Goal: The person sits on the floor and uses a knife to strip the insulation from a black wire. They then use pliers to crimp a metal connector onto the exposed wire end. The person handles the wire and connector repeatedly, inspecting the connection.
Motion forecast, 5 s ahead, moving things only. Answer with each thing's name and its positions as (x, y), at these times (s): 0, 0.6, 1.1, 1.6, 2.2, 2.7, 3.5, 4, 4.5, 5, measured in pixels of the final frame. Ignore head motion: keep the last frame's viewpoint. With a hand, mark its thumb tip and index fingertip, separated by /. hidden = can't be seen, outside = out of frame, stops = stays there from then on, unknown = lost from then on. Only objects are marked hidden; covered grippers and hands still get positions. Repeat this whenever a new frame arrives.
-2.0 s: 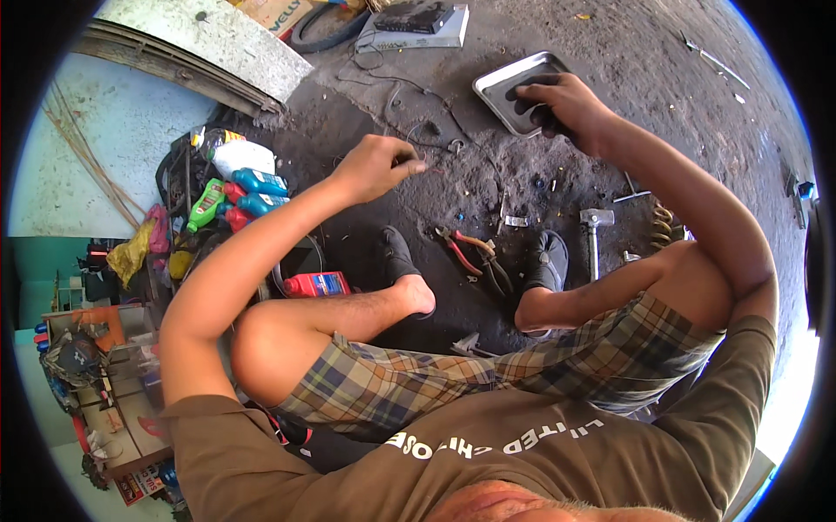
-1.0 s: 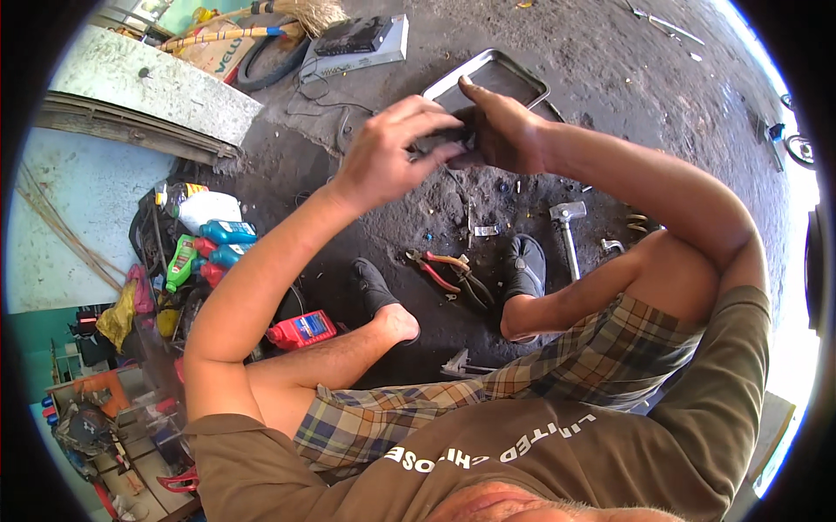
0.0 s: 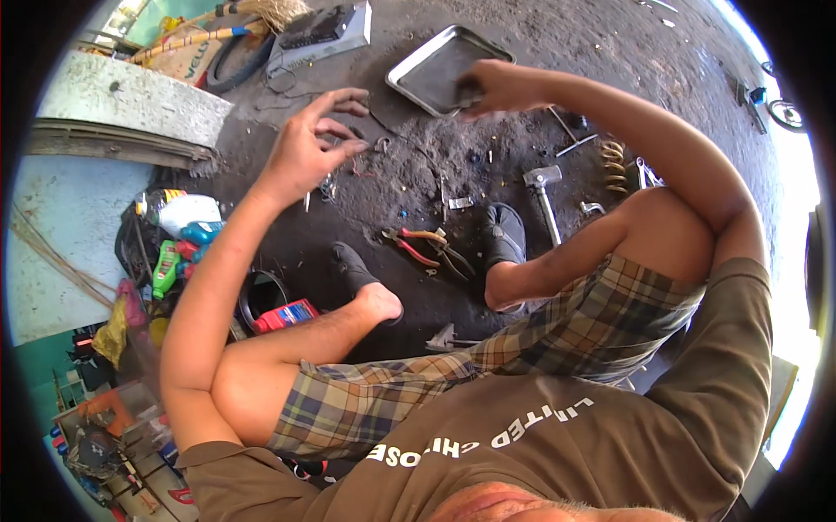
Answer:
tangled black cable with connector: (327, 191) (327, 191) (327, 191) (327, 191) (327, 191) (311, 204) (231, 154) (204, 72) (280, 139) (282, 127)
thin black power cord with plug: (385, 127) (385, 127) (362, 114) (320, 88) (317, 78) (350, 90) (329, 87) (429, 135) stops
left hand: (356, 150)/(360, 98) (326, 224)/(328, 211) (322, 245)/(322, 236) (316, 218)/(314, 218) (258, 121)/(265, 124) (283, 210)/(292, 185) (171, 123)/(180, 123) (134, 15)/outside (199, 46)/(212, 46) (206, 59)/(225, 64)
right hand: (466, 120)/(467, 107) (489, 175)/(488, 161) (435, 172)/(445, 162) (409, 111)/(400, 119) (416, 81)/(412, 89) (459, 156)/(461, 148) (419, 132)/(416, 121) (226, 72)/(228, 50) (260, 78)/(250, 119) (302, 47)/(286, 56)

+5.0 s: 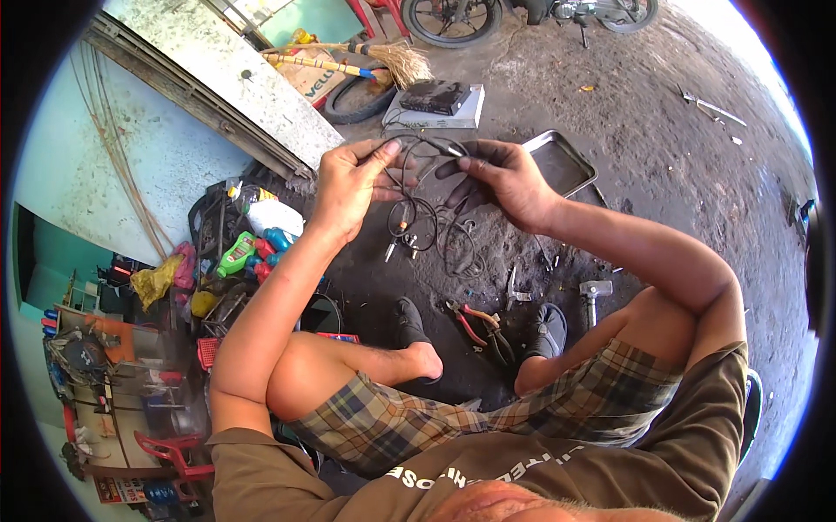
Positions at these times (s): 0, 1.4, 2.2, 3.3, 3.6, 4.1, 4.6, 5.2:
tangled black cable with connector: (422, 196) (429, 209) (415, 199) (396, 191) (380, 186) (374, 176) (361, 176) (367, 193)
left hand: (395, 143)/(404, 149) (339, 133)/(366, 132) (423, 206)/(430, 193) (390, 159)/(399, 161) (338, 143)/(345, 145) (322, 145)/(327, 150) (277, 147)/(294, 144) (338, 170)/(344, 182)
right hand: (462, 160)/(448, 159) (452, 203)/(442, 207) (505, 122)/(482, 133) (458, 206)/(447, 220) (454, 221)/(445, 234) (453, 195)/(446, 217) (467, 202)/(449, 219) (462, 198)/(452, 201)

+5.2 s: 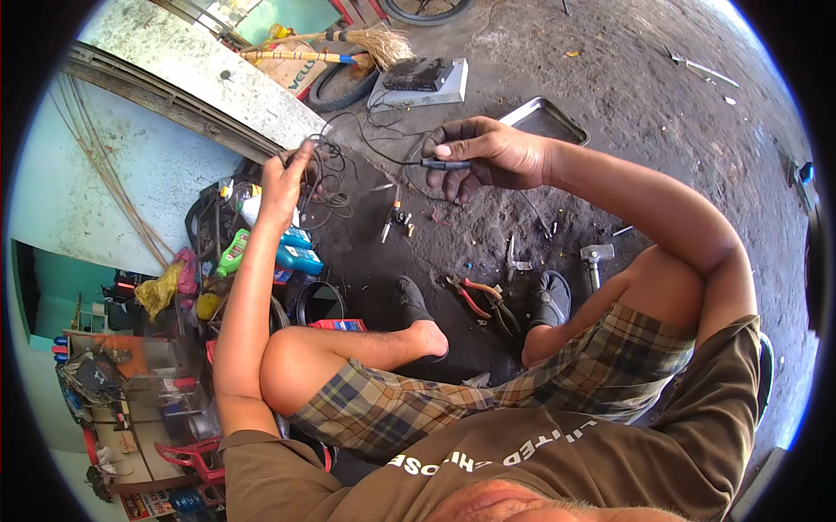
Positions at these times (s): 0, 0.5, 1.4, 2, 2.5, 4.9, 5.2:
tangled black cable with connector: (342, 159) (389, 173) (396, 169) (387, 166) (388, 164) (411, 190) (419, 209)
left hand: (315, 144)/(323, 157) (401, 178)/(392, 146) (405, 190)/(397, 163) (397, 184)/(391, 175) (396, 179)/(388, 174) (387, 167)/(380, 145) (417, 170)/(428, 174)
right hand: (439, 150)/(430, 158) (431, 159)/(423, 165) (445, 147)/(422, 152) (451, 157)/(434, 144) (456, 156)/(433, 136) (447, 152)/(423, 148) (452, 150)/(428, 134)

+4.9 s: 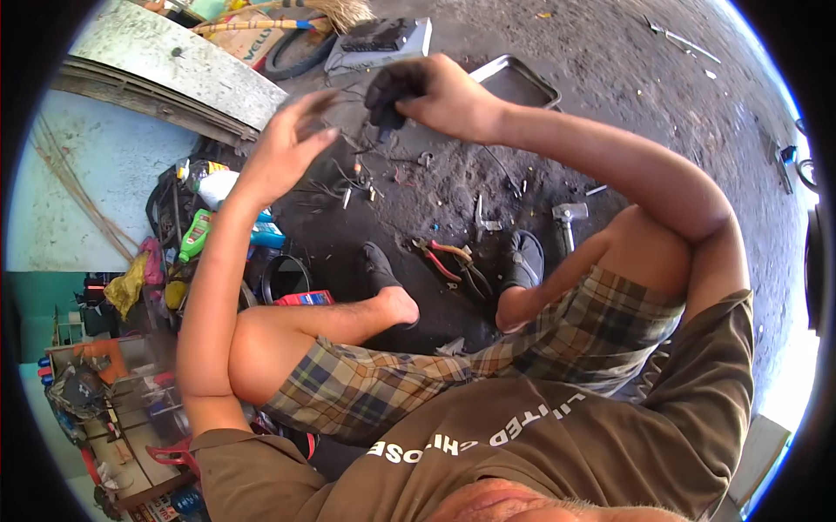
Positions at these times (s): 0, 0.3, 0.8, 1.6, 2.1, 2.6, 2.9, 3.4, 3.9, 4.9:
tangled black cable with connector: (366, 150) (376, 170) (370, 169) (379, 155) (383, 160) (383, 161) (384, 163) (389, 168) (393, 167) (390, 174)
metal knife blade: (479, 217) (479, 217) (479, 222) (483, 103) (418, 142) (411, 141) (412, 139) (418, 147) (401, 141) (407, 147)
left hand: (339, 127)/(332, 105) (372, 128)/(385, 132) (362, 144)/(370, 124) (366, 130)/(376, 112) (373, 138)/(384, 117) (371, 144)/(379, 120) (371, 144)/(380, 119) (380, 154)/(388, 130) (379, 149)/(386, 128) (379, 159)/(384, 132)
right hand: (405, 107)/(378, 103) (410, 105)/(384, 89) (484, 231)/(496, 223) (483, 108)/(495, 122) (429, 147)/(409, 136) (429, 146)/(409, 137) (428, 143)/(409, 138) (435, 155)/(418, 143) (448, 159)/(414, 130) (423, 144)/(434, 157)

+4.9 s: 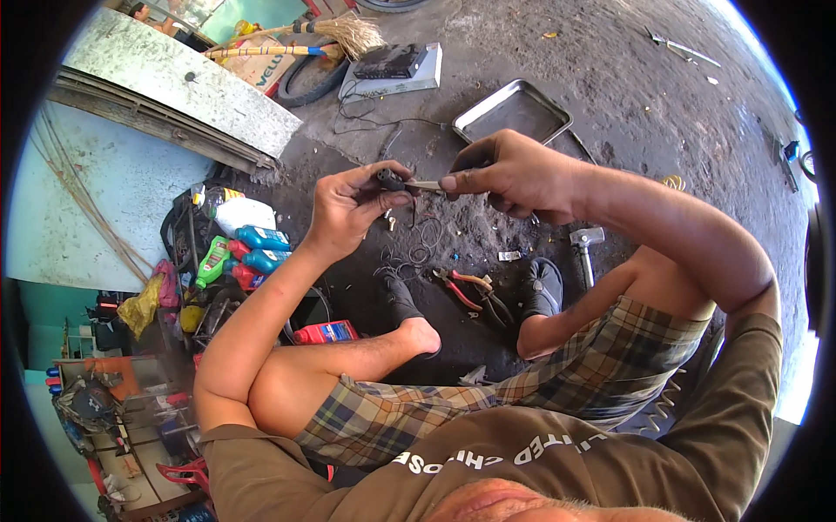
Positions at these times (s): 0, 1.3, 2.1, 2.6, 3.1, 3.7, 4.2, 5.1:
metal knife blade: (430, 185) (430, 163) (431, 162) (436, 154) (445, 161) (439, 169) (447, 169) (437, 157)
left hand: (402, 199)/(407, 171) (397, 181)/(403, 160) (401, 179)/(406, 161) (401, 176)/(405, 159) (413, 180)/(417, 162) (411, 186)/(417, 169) (410, 184)/(416, 163) (401, 181)/(408, 162)
right hand: (447, 187)/(457, 197) (465, 174)/(464, 156) (456, 171)/(459, 152) (457, 147)/(460, 144) (467, 154)/(471, 160) (474, 170)/(459, 155) (471, 168)/(475, 149) (462, 141)/(455, 123)

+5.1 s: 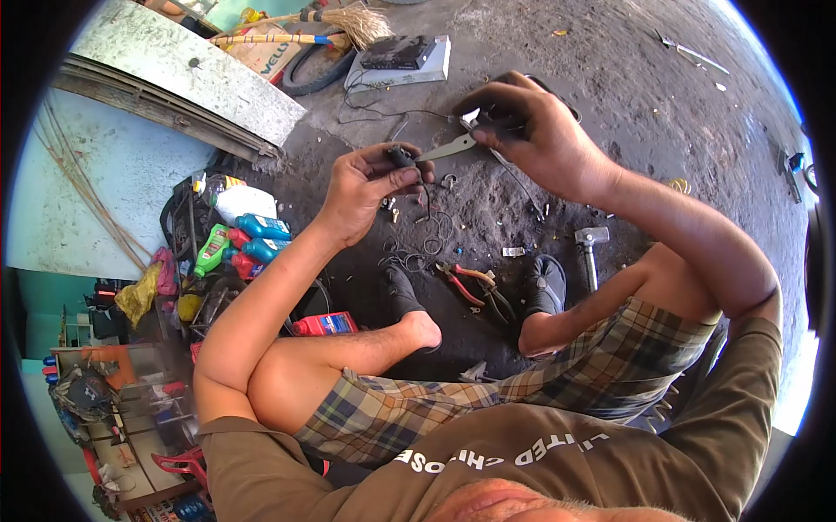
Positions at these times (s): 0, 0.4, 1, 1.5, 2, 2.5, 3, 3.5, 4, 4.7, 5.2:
metal knife blade: (451, 147) (452, 142) (437, 133) (438, 130) (440, 130) (436, 128) (438, 134) (439, 125) (439, 131) (435, 133) (449, 139)
left hand: (411, 171)/(418, 152) (414, 172)/(422, 154) (406, 167)/(414, 149) (408, 165)/(416, 148) (409, 167)/(417, 150) (407, 168)/(418, 154) (407, 167)/(417, 152) (409, 170)/(420, 154) (410, 168)/(421, 154) (411, 170)/(419, 153) (427, 177)/(427, 152)
right hand: (478, 132)/(470, 114) (481, 123)/(482, 100) (485, 108)/(469, 92) (481, 100)/(459, 82) (478, 108)/(462, 90) (476, 100)/(460, 82) (476, 106)/(460, 83) (473, 99)/(460, 74) (473, 104)/(457, 83) (472, 104)/(451, 68) (453, 146)/(455, 143)

